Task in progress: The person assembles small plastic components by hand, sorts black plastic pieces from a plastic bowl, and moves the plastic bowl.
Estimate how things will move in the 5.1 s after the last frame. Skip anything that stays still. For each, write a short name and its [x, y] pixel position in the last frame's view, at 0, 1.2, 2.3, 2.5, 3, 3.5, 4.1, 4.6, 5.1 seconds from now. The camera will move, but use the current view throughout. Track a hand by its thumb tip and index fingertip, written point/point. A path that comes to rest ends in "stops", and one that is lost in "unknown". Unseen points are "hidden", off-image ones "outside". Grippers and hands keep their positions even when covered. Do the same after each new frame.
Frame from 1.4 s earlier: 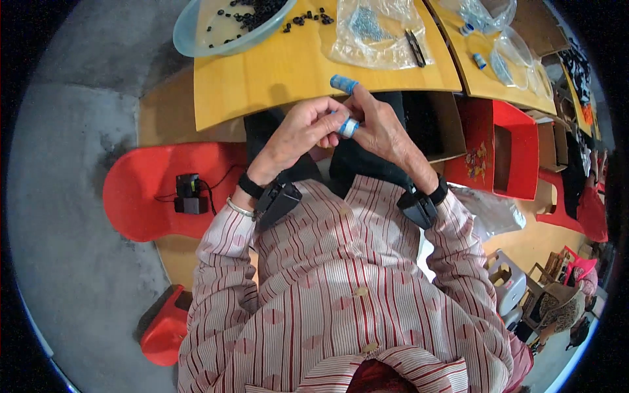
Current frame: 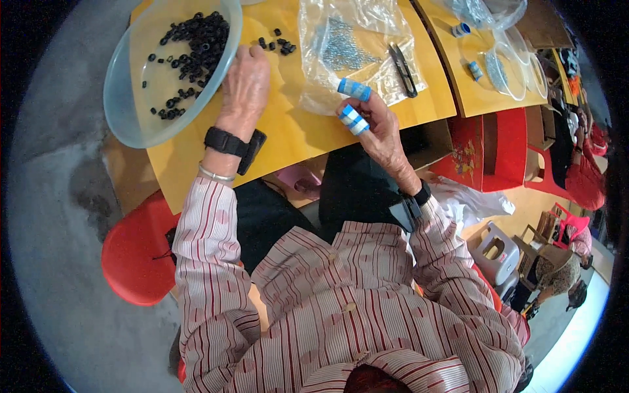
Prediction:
black plastic cord-lock housing: hidden [287, 115] [289, 114] [286, 116] [292, 116] [292, 121] [295, 122] [278, 122] [272, 121]
tiny metal spring: hidden hidden hidden hidden hidden hidden [297, 124] [279, 122] [273, 121]
left hand: [253, 63]/[253, 57] [293, 118]/[286, 110] [295, 116]/[285, 108] [294, 119]/[285, 109] [299, 122]/[290, 111] [295, 124]/[289, 114] [298, 127]/[292, 116] [289, 127]/[280, 117] [283, 125]/[272, 115]
right hand: [345, 114]/[344, 88] [365, 87]/[363, 71] [363, 86]/[358, 67] [360, 90]/[353, 68] [360, 91]/[360, 75] [311, 127]/[304, 103] [310, 134]/[297, 107] [312, 102]/[293, 75] [279, 79]/[267, 59]

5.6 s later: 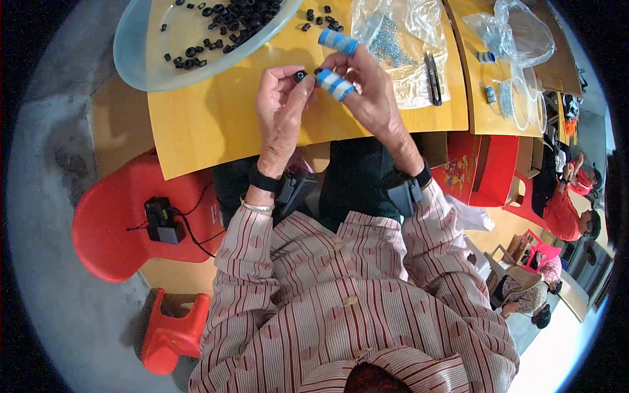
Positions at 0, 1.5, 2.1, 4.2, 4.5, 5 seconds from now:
black plastic cord-lock housing: [300, 76] [306, 80] [328, 91] [337, 108] [336, 107] [345, 121]
small black plastic plunger: [318, 72] [318, 93] [341, 90] [346, 105] [346, 106] hidden
tiny metal spring: [300, 75] [304, 79] [330, 91] hidden hidden hidden
left hand: [311, 79]/[301, 70] [312, 84]/[307, 71] [332, 98]/[327, 85] [339, 111]/[342, 101] [336, 111]/[341, 101] [340, 125]/[350, 115]
right hand: [323, 78]/[326, 42] [326, 94]/[328, 63] [350, 94]/[356, 62] [352, 113]/[360, 80] [350, 115]/[358, 83] [360, 141]/[354, 105]

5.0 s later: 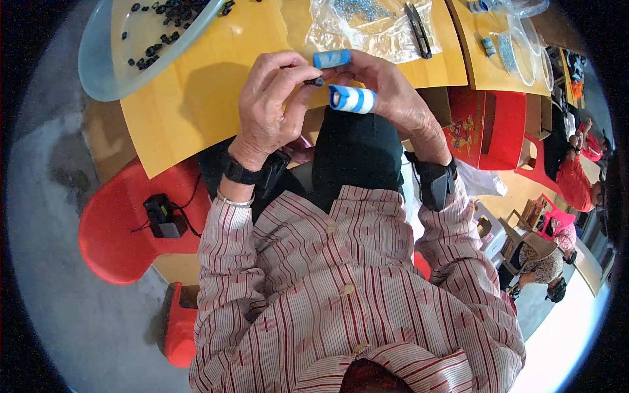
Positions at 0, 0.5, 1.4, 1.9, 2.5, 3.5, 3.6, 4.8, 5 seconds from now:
black plastic cord-lock housing: [313, 81] [313, 89] [312, 104] [311, 107] [310, 107] [311, 101] [309, 100] [310, 95] [314, 93]
left hand: [309, 85]/[316, 72] [314, 102]/[328, 89] [287, 106]/[281, 79] [294, 103]/[295, 78] [296, 101]/[296, 77] [294, 98]/[295, 74] [297, 102]/[294, 72] [299, 98]/[291, 69] [290, 90]/[296, 74]
right hand: [332, 98]/[323, 63] [323, 122]/[318, 91] [311, 137]/[310, 95] [310, 139]/[312, 96] [309, 137]/[313, 98] [311, 131]/[309, 89] [309, 131]/[307, 88] [311, 125]/[311, 84] [316, 122]/[314, 77]

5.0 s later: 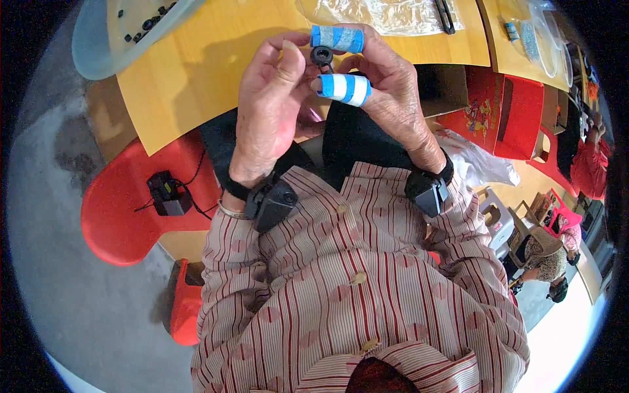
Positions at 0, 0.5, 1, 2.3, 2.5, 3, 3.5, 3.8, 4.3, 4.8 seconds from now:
left hand: [293, 50]/[301, 36] [303, 52]/[301, 35] [320, 59]/[305, 35] [317, 65]/[305, 41] [315, 66]/[308, 43] [310, 62]/[301, 42] [308, 59]/[300, 40] [305, 64]/[295, 34] [329, 106]/[317, 40] [331, 100]/[317, 42]
right hand: [324, 88]/[322, 39] [322, 97]/[320, 43] [324, 93]/[325, 44] [321, 96]/[319, 51] [319, 98]/[318, 55] [317, 93]/[321, 61] [317, 89]/[319, 51] [316, 90]/[315, 48] [312, 96]/[312, 57] [312, 96]/[313, 56]

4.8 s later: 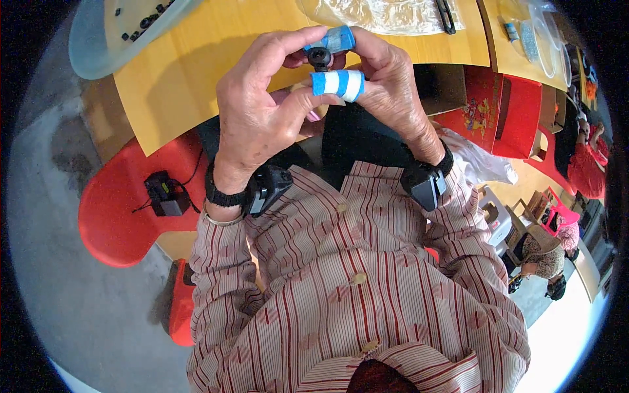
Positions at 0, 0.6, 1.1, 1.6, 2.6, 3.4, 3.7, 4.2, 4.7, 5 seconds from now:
black plastic cord-lock housing: [319, 57] hidden hidden hidden [311, 57] [310, 59] [305, 64] [297, 72] [307, 70] [306, 67]
small black plastic plunger: [321, 69] hidden hidden hidden [315, 66] [317, 70] [314, 72] [310, 77] [307, 81] [306, 80]
left hand: [334, 93]/[321, 33] [299, 75]/[321, 51] [291, 77]/[325, 56] [295, 76]/[321, 56] [324, 99]/[303, 31] [297, 84]/[279, 29] [296, 63]/[289, 41] [305, 73]/[299, 50] [293, 61]/[300, 42] [295, 60]/[299, 34]
right hand: [315, 89]/[316, 48] [317, 87]/[316, 54] [311, 92]/[312, 58] [308, 94]/[311, 56] [307, 87]/[305, 50] [305, 91]/[304, 54] [307, 92]/[308, 55] [314, 93]/[307, 60] [307, 95]/[323, 64] [305, 94]/[322, 60]

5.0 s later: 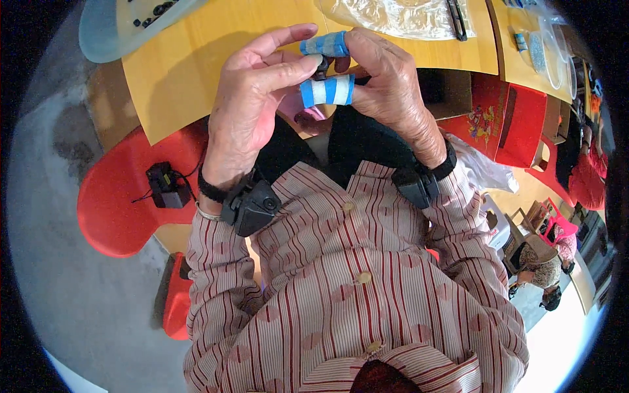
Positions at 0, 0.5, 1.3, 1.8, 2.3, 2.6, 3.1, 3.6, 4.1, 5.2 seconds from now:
black plastic cord-lock housing: [322, 63] [327, 63] [329, 63] [328, 62] [328, 66] [328, 66] [326, 67] [326, 64] [335, 69] [334, 66]
small black plastic plunger: [320, 76] [329, 76] [331, 76] [330, 74] [330, 76] [329, 78] [328, 79] [328, 77] [334, 80] [334, 78]
left hand: [313, 55]/[316, 30] [328, 91]/[314, 27] [339, 100]/[332, 41] [343, 100]/[333, 41] [338, 98]/[329, 43] [335, 98]/[330, 35] [335, 102]/[333, 43] [337, 101]/[332, 40] [336, 103]/[335, 46] [335, 95]/[340, 42]
right hand: [319, 90]/[338, 57] [317, 94]/[330, 57] [320, 93]/[326, 57] [319, 93]/[326, 55] [313, 93]/[328, 60] [317, 98]/[335, 60] [317, 102]/[339, 61] [313, 101]/[340, 62] [317, 99]/[345, 67] [318, 97]/[341, 63]

